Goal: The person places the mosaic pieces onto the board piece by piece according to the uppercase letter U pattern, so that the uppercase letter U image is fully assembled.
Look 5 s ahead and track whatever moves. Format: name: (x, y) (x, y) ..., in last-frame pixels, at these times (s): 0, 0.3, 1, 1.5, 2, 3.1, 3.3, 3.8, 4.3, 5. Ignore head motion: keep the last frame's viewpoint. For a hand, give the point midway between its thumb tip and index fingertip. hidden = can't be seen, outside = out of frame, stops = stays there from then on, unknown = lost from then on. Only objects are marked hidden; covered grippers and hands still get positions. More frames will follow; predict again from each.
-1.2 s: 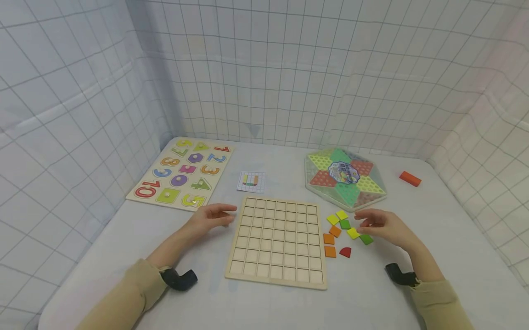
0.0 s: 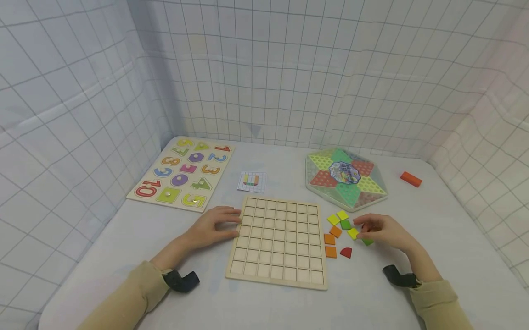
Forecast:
yellow square mosaic tile: (354, 234) (354, 234) (354, 233) (353, 234) (353, 234) (338, 215) (326, 209) (288, 202) (262, 209) (259, 211)
right hand: (346, 230) (346, 231) (346, 233) (346, 233) (346, 234) (331, 217) (318, 212) (281, 204) (255, 209) (251, 212)

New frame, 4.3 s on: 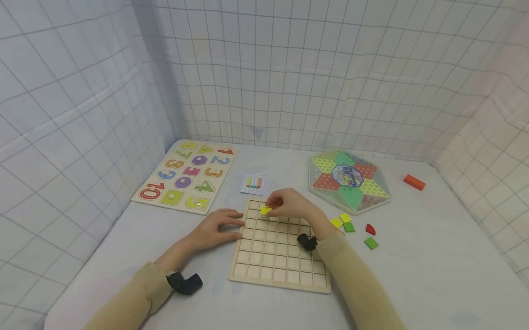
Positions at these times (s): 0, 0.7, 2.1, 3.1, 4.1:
right hand: (258, 211) (254, 214) (257, 214) (317, 206) (332, 219)

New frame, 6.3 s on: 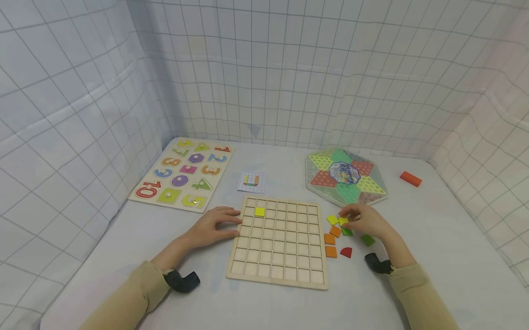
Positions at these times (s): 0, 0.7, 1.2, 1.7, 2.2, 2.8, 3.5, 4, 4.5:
yellow square mosaic tile: (344, 220) (344, 221) (344, 220) (340, 216) (333, 215) (315, 216) (272, 211) (259, 216) (259, 220)
right hand: (332, 221) (331, 221) (330, 221) (328, 217) (323, 216) (305, 216) (262, 212) (251, 213) (252, 217)

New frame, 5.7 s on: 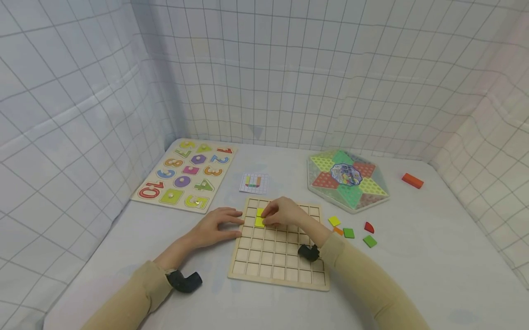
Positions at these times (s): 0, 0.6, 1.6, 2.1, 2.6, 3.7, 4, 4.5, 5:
right hand: (254, 220) (260, 220) (310, 204) (324, 208) (325, 215) (324, 220) stops

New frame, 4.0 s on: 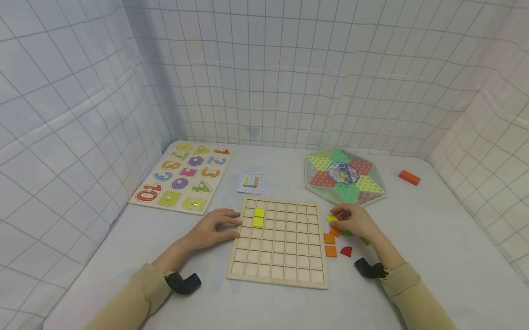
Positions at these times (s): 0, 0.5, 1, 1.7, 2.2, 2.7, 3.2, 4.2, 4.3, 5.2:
yellow square mosaic tile: (331, 219) (332, 219) (332, 218) (333, 218) (331, 219) (323, 209) (288, 210) (256, 228) (257, 229) (256, 233)
right hand: (322, 218) (322, 218) (323, 218) (323, 218) (322, 218) (313, 210) (279, 211) (246, 229) stops

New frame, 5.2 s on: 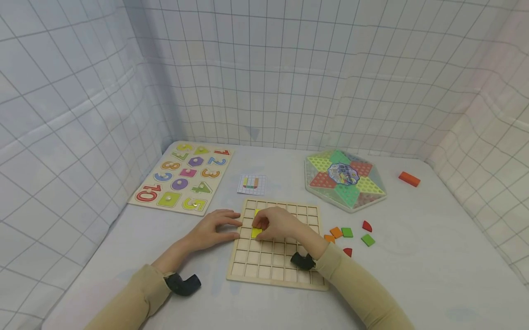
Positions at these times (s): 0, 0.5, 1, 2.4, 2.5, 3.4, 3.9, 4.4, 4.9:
right hand: (247, 233) (246, 231) (263, 219) (322, 221) (323, 223) (327, 237) (330, 241) (333, 245) (336, 247)

